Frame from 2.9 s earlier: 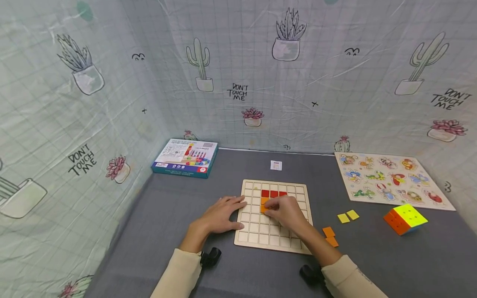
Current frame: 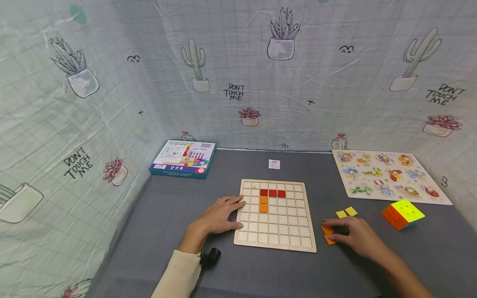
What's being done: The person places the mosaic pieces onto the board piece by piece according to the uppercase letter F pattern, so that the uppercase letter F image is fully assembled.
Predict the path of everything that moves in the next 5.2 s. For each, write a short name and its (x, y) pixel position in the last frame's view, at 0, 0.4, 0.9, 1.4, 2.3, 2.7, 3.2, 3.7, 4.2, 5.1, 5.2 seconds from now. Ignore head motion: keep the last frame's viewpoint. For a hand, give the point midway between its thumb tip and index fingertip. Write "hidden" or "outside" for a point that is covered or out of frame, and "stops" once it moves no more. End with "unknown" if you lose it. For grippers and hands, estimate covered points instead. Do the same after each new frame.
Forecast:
orange square tile: (327, 230) (328, 231) (328, 231) (312, 222) (269, 218) (263, 216) stops
right hand: (324, 233) (325, 236) (325, 236) (308, 224) (266, 220) (261, 220) (260, 220) (261, 221) (262, 220) (292, 226) (300, 229)

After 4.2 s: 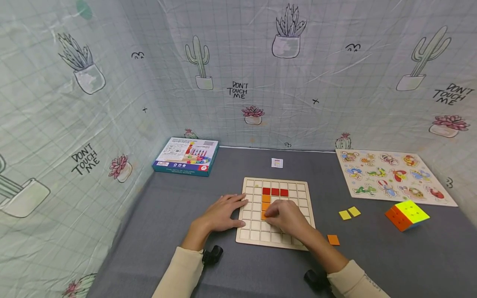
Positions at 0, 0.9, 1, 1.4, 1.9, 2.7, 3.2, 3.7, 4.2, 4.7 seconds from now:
orange square tile: (333, 239) (333, 239) (333, 239) (333, 239) (333, 239) (334, 229) (307, 225) (274, 223) (266, 226) (264, 226)
right hand: (264, 219) (295, 225) (303, 228) (322, 241) (331, 243) (330, 233) (304, 228) (272, 225) (264, 229) (262, 229)

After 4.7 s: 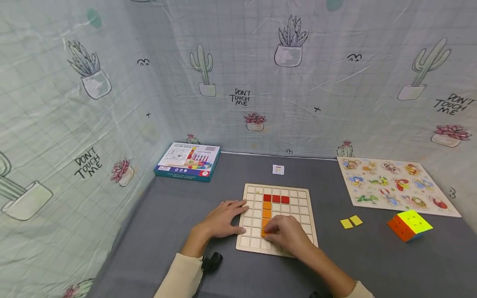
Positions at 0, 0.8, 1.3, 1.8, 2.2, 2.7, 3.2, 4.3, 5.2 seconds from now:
yellow square tile: (347, 223) (347, 223) (347, 223) (347, 223) (347, 223) (347, 223) (344, 224) (306, 218) (277, 215)
right hand: (263, 236) (264, 236) (267, 240) (296, 240) (331, 236) (343, 228) (342, 229) (307, 223) (277, 217)

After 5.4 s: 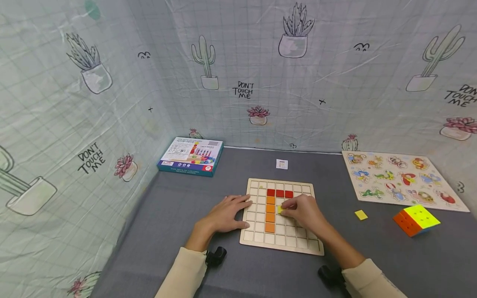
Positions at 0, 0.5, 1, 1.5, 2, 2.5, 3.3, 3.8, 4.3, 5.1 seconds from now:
yellow square tile: (361, 214) (361, 214) (361, 214) (361, 214) (361, 214) (361, 214) (361, 214) (362, 217) (361, 220) (317, 212)
right hand: (280, 212) (278, 213) (278, 213) (279, 213) (280, 213) (303, 213) (354, 216) (355, 216) (355, 221) (314, 214)

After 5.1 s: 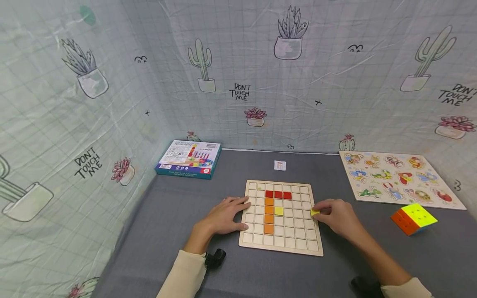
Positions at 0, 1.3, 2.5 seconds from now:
yellow square tile: (315, 212) (286, 211) (287, 212)
right hand: (312, 215) (287, 214) (286, 214)

